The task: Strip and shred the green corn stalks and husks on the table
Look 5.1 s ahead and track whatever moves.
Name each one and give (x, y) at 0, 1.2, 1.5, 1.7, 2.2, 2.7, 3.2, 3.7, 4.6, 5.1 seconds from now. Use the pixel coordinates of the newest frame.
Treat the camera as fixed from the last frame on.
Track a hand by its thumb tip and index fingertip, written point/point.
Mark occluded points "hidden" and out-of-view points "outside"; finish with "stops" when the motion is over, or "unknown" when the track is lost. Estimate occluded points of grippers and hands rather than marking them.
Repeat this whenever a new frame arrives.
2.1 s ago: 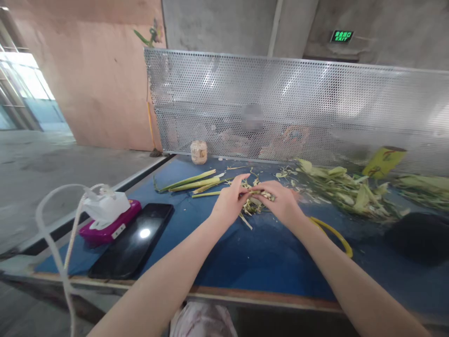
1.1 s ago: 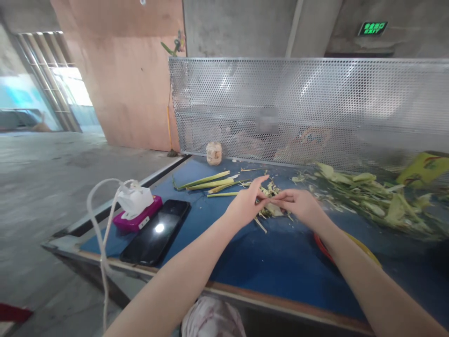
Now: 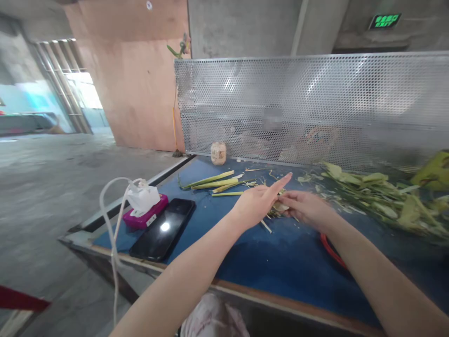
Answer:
small pale green corn husk piece: (280, 201) (274, 202) (276, 204) (277, 204) (276, 202) (274, 201) (273, 200) (272, 197) (275, 193) (274, 193)
left hand: (274, 200)/(287, 176) (278, 205)/(269, 178) (277, 205)/(270, 178) (276, 204)/(272, 178) (275, 201)/(271, 179) (275, 200)/(267, 174) (274, 202)/(270, 175) (266, 199)/(274, 178) (260, 204)/(251, 190) (253, 211)/(252, 196)
right hand: (278, 198)/(274, 204) (277, 202)/(279, 208) (278, 201)/(279, 207) (276, 201)/(280, 208) (277, 198)/(280, 208) (277, 198)/(283, 212) (276, 200)/(278, 209) (275, 200)/(273, 202) (279, 192)/(280, 197) (278, 193)/(279, 198)

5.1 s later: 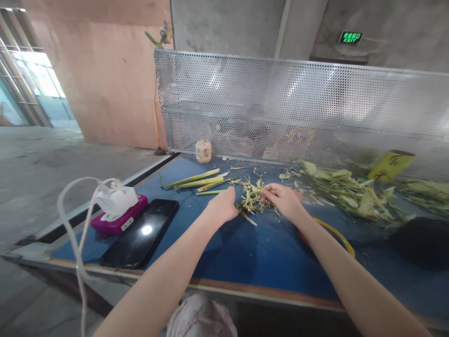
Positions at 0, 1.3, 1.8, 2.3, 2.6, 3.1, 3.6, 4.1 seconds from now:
left hand: (238, 209)/(237, 194) (248, 191)/(254, 172) (256, 197)/(247, 166) (260, 204)/(247, 170) (255, 196)/(243, 161) (257, 198)/(250, 161) (264, 198)/(244, 158) (264, 194)/(239, 155)

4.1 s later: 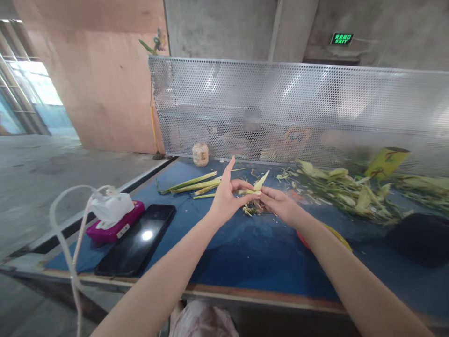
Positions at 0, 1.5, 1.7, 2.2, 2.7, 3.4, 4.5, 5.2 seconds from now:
small pale green corn husk piece: (258, 186) (250, 190) (248, 190) (241, 188) (241, 189) (240, 187) (247, 188) (248, 191)
left hand: (259, 196)/(234, 158) (252, 198)/(240, 168) (251, 190)/(236, 167) (245, 186)/(230, 173) (244, 186)/(229, 174) (243, 184)/(230, 175) (253, 192)/(241, 173) (253, 190)/(244, 176)
right hand: (257, 194)/(255, 200) (253, 200)/(262, 208) (255, 195)/(254, 203) (250, 202)/(247, 203) (249, 206)/(245, 207) (249, 204)/(247, 208) (253, 197)/(255, 200) (247, 203)/(248, 200)

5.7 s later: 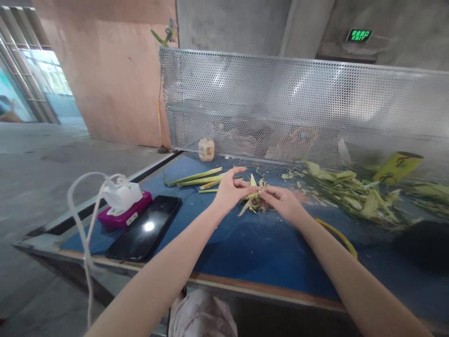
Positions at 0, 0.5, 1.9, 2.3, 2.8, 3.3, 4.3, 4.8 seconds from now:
small pale green corn husk piece: (253, 187) (246, 179) (244, 172) (237, 166) (240, 165) (244, 164) stops
left hand: (259, 190)/(247, 171) (254, 182)/(241, 171) (246, 181)/(245, 173) (240, 175)/(239, 168) unknown
right hand: (258, 194)/(255, 199) (261, 192)/(257, 196) (289, 228)/(278, 226) (226, 218)/(224, 219) unknown

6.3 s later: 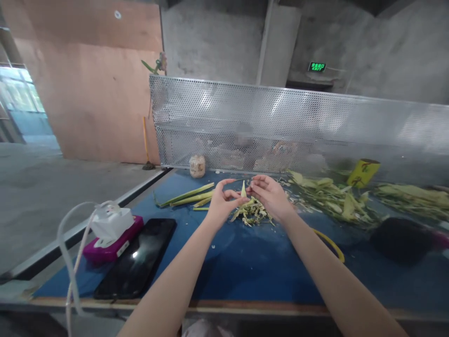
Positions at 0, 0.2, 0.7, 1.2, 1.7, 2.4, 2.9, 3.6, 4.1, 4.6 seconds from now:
small pale green corn husk piece: (243, 191) (246, 192) (245, 192) (246, 192) (255, 202) (247, 197) (242, 197) (245, 195) (247, 198) (253, 192)
left hand: (249, 200)/(235, 182) (251, 201)/(238, 182) (250, 198)/(239, 184) (250, 199)/(241, 185) (258, 214)/(250, 197) (253, 203)/(243, 187) (248, 201)/(239, 190) (251, 200)/(242, 187) (252, 201)/(246, 189) (244, 192)/(228, 173)
right hand: (252, 185)/(256, 180) (255, 189)/(259, 184) (258, 192)/(260, 188) (259, 190)/(254, 188) (256, 211)/(253, 207) (254, 204)/(250, 205) (251, 208)/(242, 198) (250, 205)/(247, 204) (249, 208)/(249, 208) (254, 200)/(254, 201)

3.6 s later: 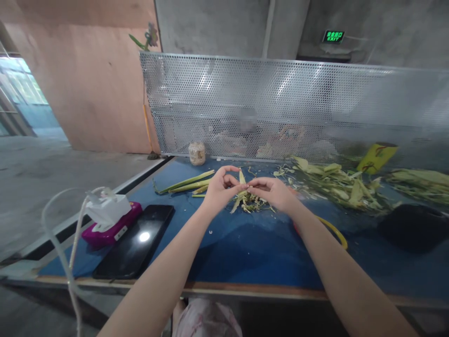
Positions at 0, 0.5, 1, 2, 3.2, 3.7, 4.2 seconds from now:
small pale green corn husk piece: (242, 181) (244, 184) (251, 177) (251, 181) (243, 201) (243, 184) (247, 183)
left hand: (248, 186)/(239, 172) (249, 187)/(243, 174) (240, 177)/(224, 158) (239, 189)/(249, 167) (243, 197)/(243, 172) (243, 190)/(237, 171) (244, 185)/(235, 164)
right hand: (247, 191)/(244, 190) (245, 194)/(246, 194) (252, 186)/(252, 187) (254, 186)/(255, 188) (245, 205)/(245, 205) (248, 187)/(247, 188) (251, 181)/(249, 184)

